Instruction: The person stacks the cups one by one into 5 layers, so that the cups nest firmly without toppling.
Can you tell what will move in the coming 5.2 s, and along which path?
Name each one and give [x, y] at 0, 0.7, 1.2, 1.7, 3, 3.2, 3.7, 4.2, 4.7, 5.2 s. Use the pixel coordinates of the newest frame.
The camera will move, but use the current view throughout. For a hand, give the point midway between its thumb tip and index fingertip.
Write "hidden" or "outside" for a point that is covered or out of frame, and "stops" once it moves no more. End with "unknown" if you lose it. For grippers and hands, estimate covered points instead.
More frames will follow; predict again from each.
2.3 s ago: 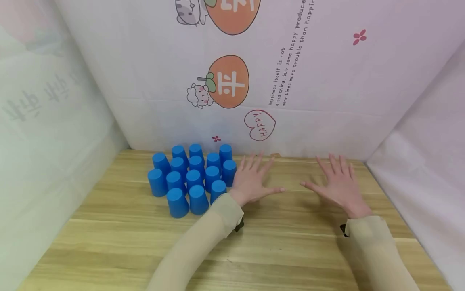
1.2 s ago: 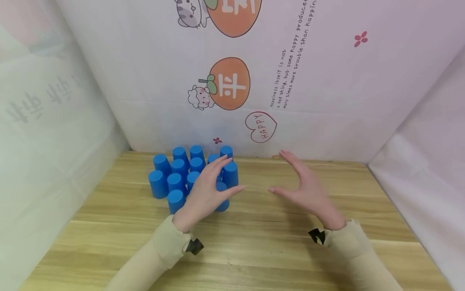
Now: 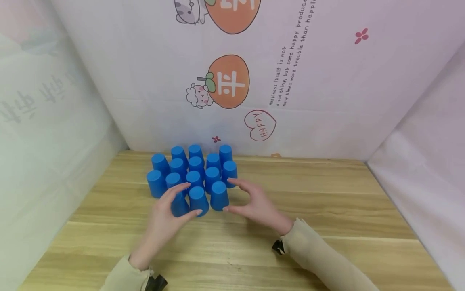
blue plastic cup: [219, 196] [220, 198] [221, 198] [242, 191] [329, 187] stops
blue plastic cup: [198, 200] [201, 202] [203, 204] [204, 204] [227, 204] [237, 204] [271, 198] [294, 186] [302, 189] [311, 188]
left hand: [199, 197] [205, 194] [208, 195] [208, 197] [231, 195] [242, 196] [277, 187] [300, 178] [310, 181] [309, 187]
right hand: [231, 194] [222, 189] [223, 189] [246, 182] [337, 180] stops

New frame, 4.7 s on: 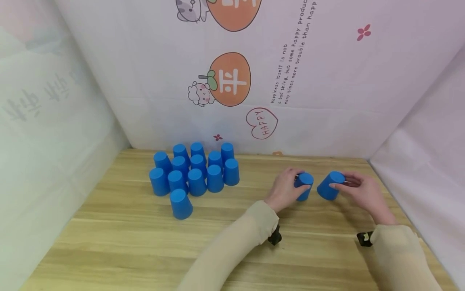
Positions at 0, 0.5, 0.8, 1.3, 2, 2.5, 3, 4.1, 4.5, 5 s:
blue plastic cup: [331, 186] [332, 185] [333, 186] [342, 184] stops
blue plastic cup: [303, 187] [312, 185] [312, 185] [320, 186] stops
left hand: [312, 179] [311, 185] [311, 187] [312, 183] [282, 163] [240, 168] [211, 182] [187, 196] stops
right hand: [341, 179] [342, 179] [341, 180] [350, 171] [325, 160] [301, 169] [274, 180] [235, 166] [232, 165] [239, 165]

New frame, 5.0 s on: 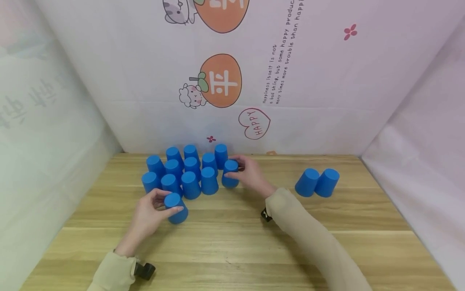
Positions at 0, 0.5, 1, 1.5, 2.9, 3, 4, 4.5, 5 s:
blue plastic cup: [230, 174] [252, 171] [276, 170] [290, 178] [292, 182] stops
blue plastic cup: [176, 209] [176, 208] [176, 208] hidden [177, 208] [181, 208] [239, 192] [261, 186] [271, 181]
right hand: [232, 166] [254, 164] [279, 165] [293, 172] [296, 177] stops

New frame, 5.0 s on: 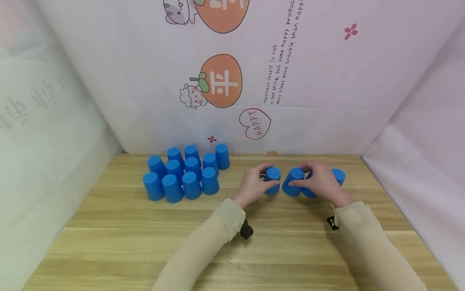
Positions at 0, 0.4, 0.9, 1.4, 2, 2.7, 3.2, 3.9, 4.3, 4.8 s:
blue plastic cup: [210, 180] [210, 180] [210, 180] [210, 180] [210, 180] [210, 180] [210, 180] [214, 180] [216, 181] [233, 178]
left hand: [281, 172] [284, 172] [282, 174] [269, 164] [223, 163] [198, 176] [197, 176] [202, 179] stops
right hand: [298, 177] [298, 177] [298, 176] [297, 161] [275, 163] [241, 178] [227, 181] [216, 172] [218, 172] [236, 171]

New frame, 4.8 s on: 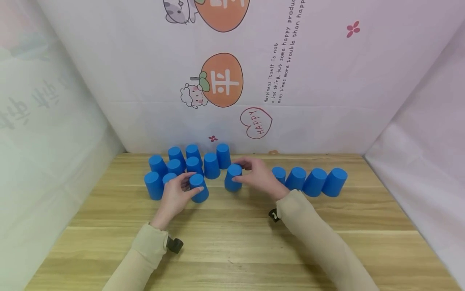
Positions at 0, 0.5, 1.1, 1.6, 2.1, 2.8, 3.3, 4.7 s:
blue plastic cup: [233, 178] [251, 175] [257, 181] stops
blue plastic cup: [224, 156] [224, 156] [224, 156] [224, 156] [224, 156] [224, 156] [221, 154] [228, 135]
right hand: [237, 171] [256, 167] [261, 174] [262, 174] [257, 169] [226, 150] [224, 146] [229, 128]

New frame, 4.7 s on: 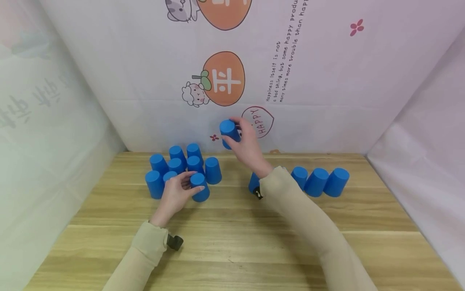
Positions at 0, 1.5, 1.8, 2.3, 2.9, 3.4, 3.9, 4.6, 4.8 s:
blue plastic cup: hidden hidden [200, 186] [200, 187] [235, 173] [269, 159] stops
blue plastic cup: [230, 134] [328, 147] [336, 159] [338, 164] stops
right hand: [231, 127] [336, 137] [346, 148] [350, 154] [351, 154] [350, 155] [350, 156] [353, 146] [342, 145]

